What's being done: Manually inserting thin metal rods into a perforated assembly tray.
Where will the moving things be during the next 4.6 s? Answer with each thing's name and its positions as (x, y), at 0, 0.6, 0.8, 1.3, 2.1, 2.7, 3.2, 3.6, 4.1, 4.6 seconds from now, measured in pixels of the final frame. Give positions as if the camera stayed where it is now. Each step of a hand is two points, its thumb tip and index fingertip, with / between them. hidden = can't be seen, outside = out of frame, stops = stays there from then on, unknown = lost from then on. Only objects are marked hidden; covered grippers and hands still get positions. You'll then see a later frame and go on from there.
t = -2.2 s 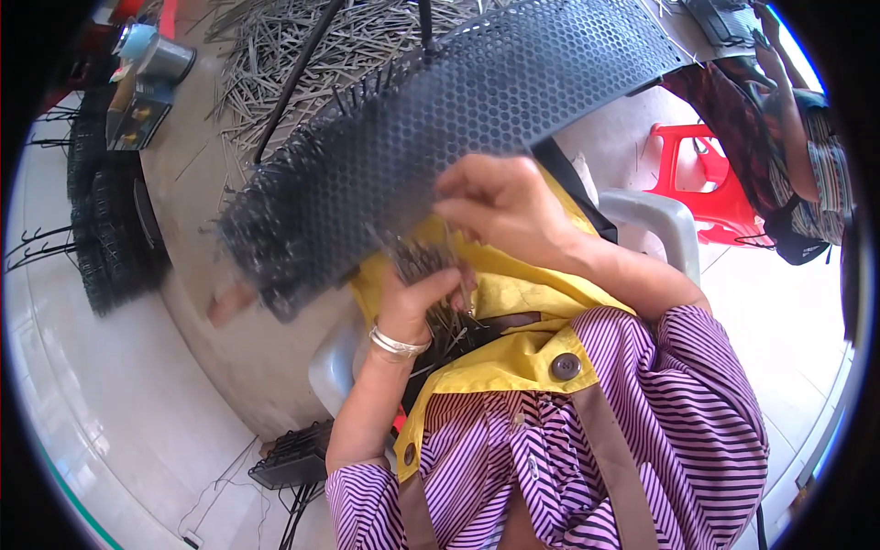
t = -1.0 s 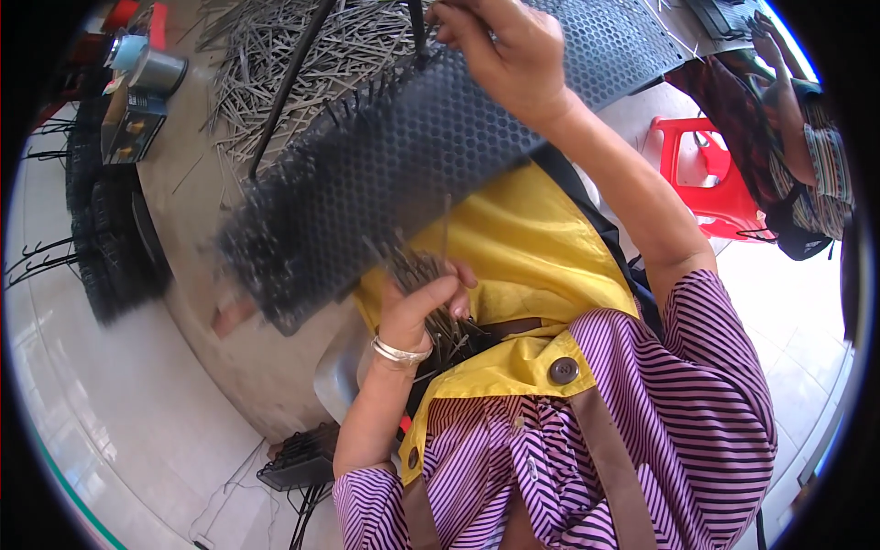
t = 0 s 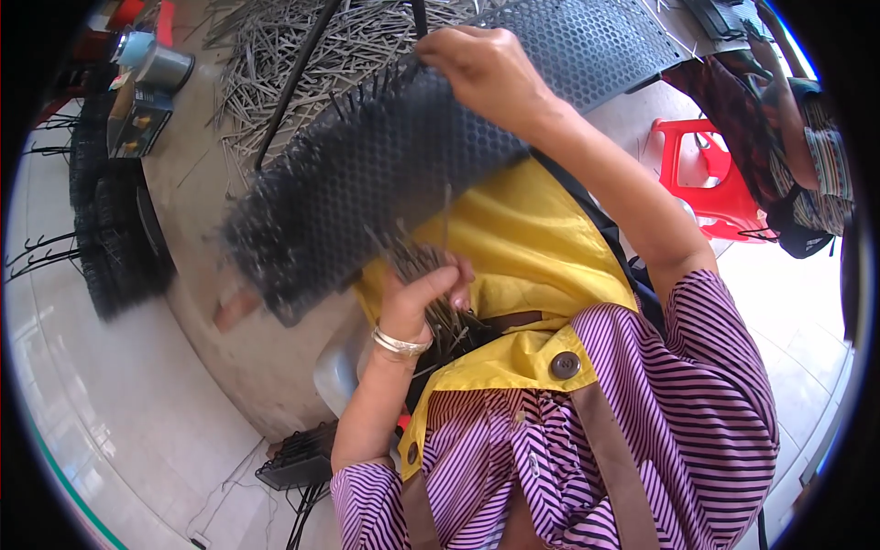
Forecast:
thin metal rod: hidden (467, 123) (472, 17) (409, 60) hidden hidden hidden hidden hidden hidden
thin metal rod: hidden hidden hidden hidden (446, 204) (449, 32) (423, 34) (430, 44) hidden hidden
right hand: (428, 58)/(419, 40) (477, 96)/(475, 84) (493, 24)/(491, 10) (439, 57)/(423, 40) (463, 156)/(458, 143) (476, 3)/outside (433, 28)/(426, 10) (442, 36)/(432, 22) (438, 223)/(434, 203) (486, 121)/(490, 130)

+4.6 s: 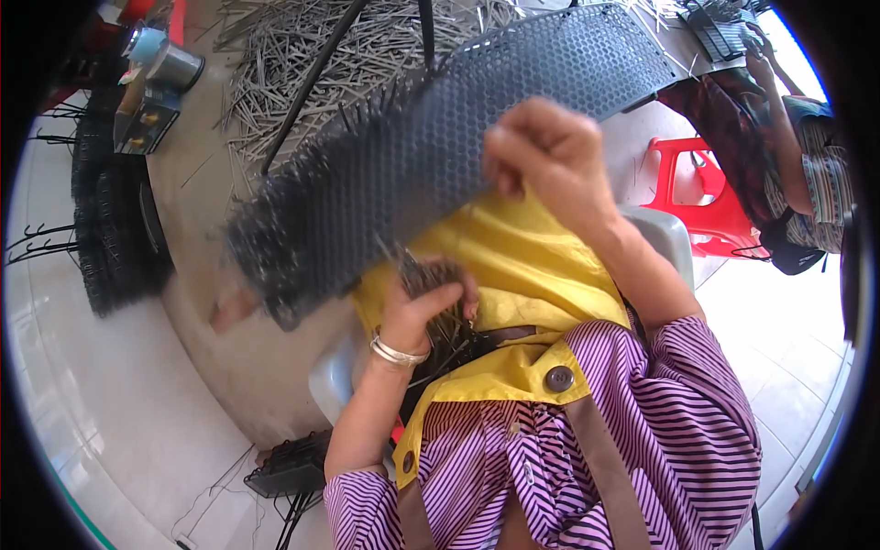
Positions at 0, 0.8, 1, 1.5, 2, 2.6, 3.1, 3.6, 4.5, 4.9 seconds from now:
thin metal rod: (477, 179) (412, 62) (433, 71) hidden hidden hidden hidden hidden hidden hidden
thin metal rod: hidden hidden hidden hidden (464, 252) (483, 166) (442, 70) (392, 84) hidden hidden
thin metal rod: hidden hidden hidden hidden hidden hidden hidden hidden (484, 150) (444, 65)
right hand: (494, 136)/(497, 145) (437, 38)/(444, 34) (447, 54)/(452, 50) (443, 257)/(443, 247) (465, 233)/(467, 232) (520, 118)/(517, 110) (459, 51)/(466, 45) (413, 63)/(414, 61) (512, 105)/(511, 94) (463, 52)/(466, 37)

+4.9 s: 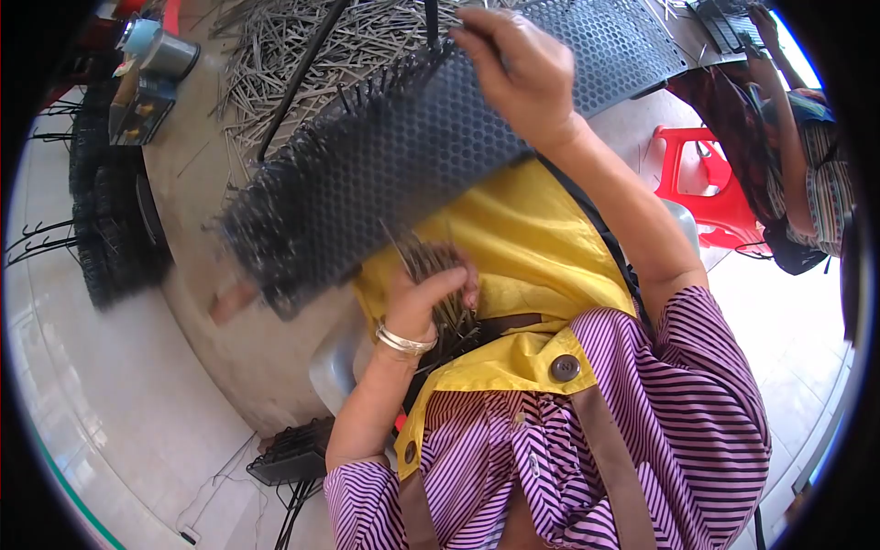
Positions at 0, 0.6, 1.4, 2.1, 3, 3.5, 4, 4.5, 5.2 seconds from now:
thin metal rod: (444, 47) (417, 67) (404, 62) (416, 86) hidden hidden hidden hidden hidden
thin metal rod: hidden hidden hidden hidden (500, 40) (430, 66) hidden hidden hidden
thin metal rod: hidden hidden hidden hidden hidden hidden (406, 237) (480, 114) (483, 37)
left hand: (460, 272)/(462, 255) (459, 269)/(461, 252) (457, 271)/(459, 253) (455, 270)/(457, 253) (453, 278)/(458, 251) (449, 282)/(458, 252) (474, 287)/(474, 259) (471, 296)/(470, 260) (473, 296)/(475, 275)
right hand: (464, 34)/(468, 19) (443, 59)/(430, 53) (427, 62)/(428, 58) (423, 92)/(419, 75) (532, 30)/(534, 30) (448, 62)/(449, 58) (423, 215)/(419, 189) (488, 78)/(488, 85) (509, 2)/(524, 7)

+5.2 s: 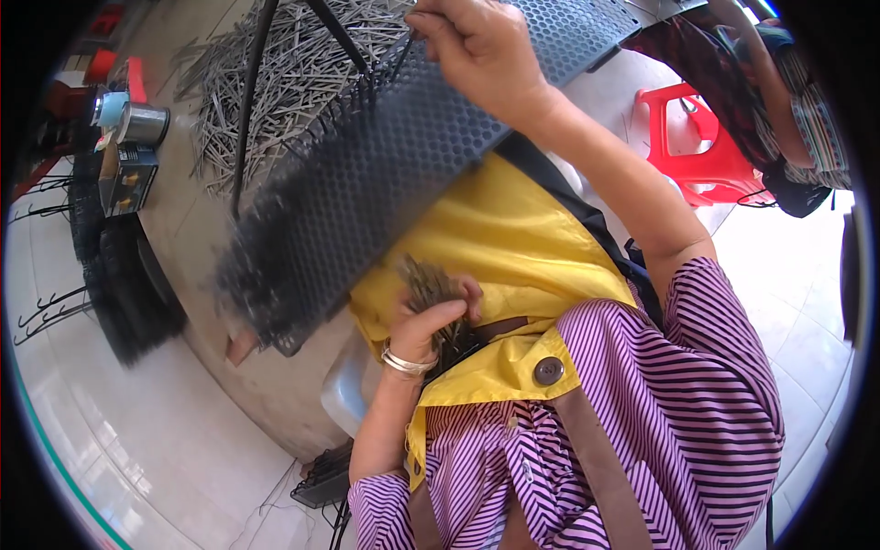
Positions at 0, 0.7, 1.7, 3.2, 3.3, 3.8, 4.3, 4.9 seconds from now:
thin metal rod: (403, 58) (390, 84) hidden hidden hidden hidden hidden hidden
thin metal rod: hidden hidden (447, 138) (375, 58) (365, 56) (377, 63) (365, 75) hidden
left hand: (460, 307)/(461, 285) (462, 294)/(462, 293) (459, 293)/(462, 282) stops
right hand: (420, 14)/(435, 15) (372, 55)/(385, 55) (478, 70)/(471, 77) (399, 38)/(401, 31) (375, 35)/(381, 31) (381, 24)/(391, 22) (375, 49)/(382, 50) (434, 195)/(430, 169)

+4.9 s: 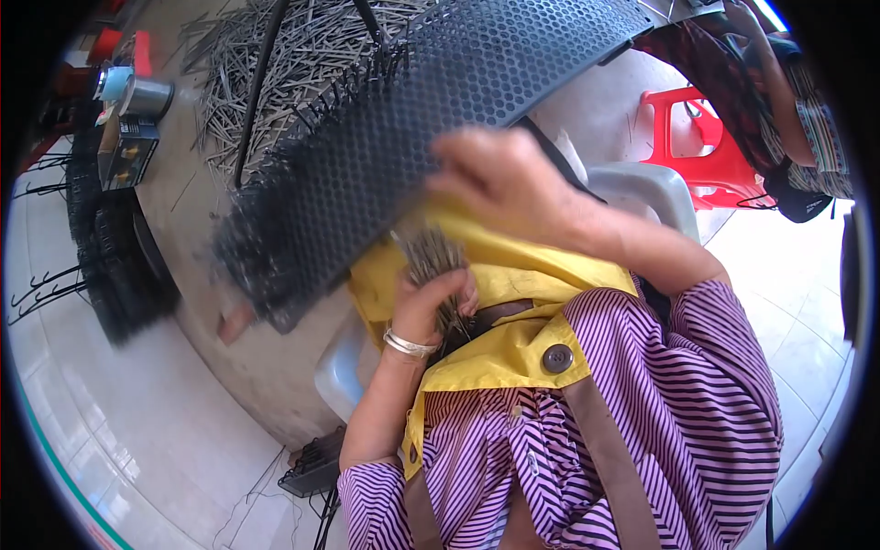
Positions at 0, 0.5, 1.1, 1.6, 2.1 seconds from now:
thin metal rod: hidden (459, 256) (477, 240) (458, 43) (425, 52)
right hand: (445, 170)/(443, 144) (460, 244)/(459, 227) (486, 178)/(483, 176) (493, 6)/(493, 4) (465, 11)/(466, 10)

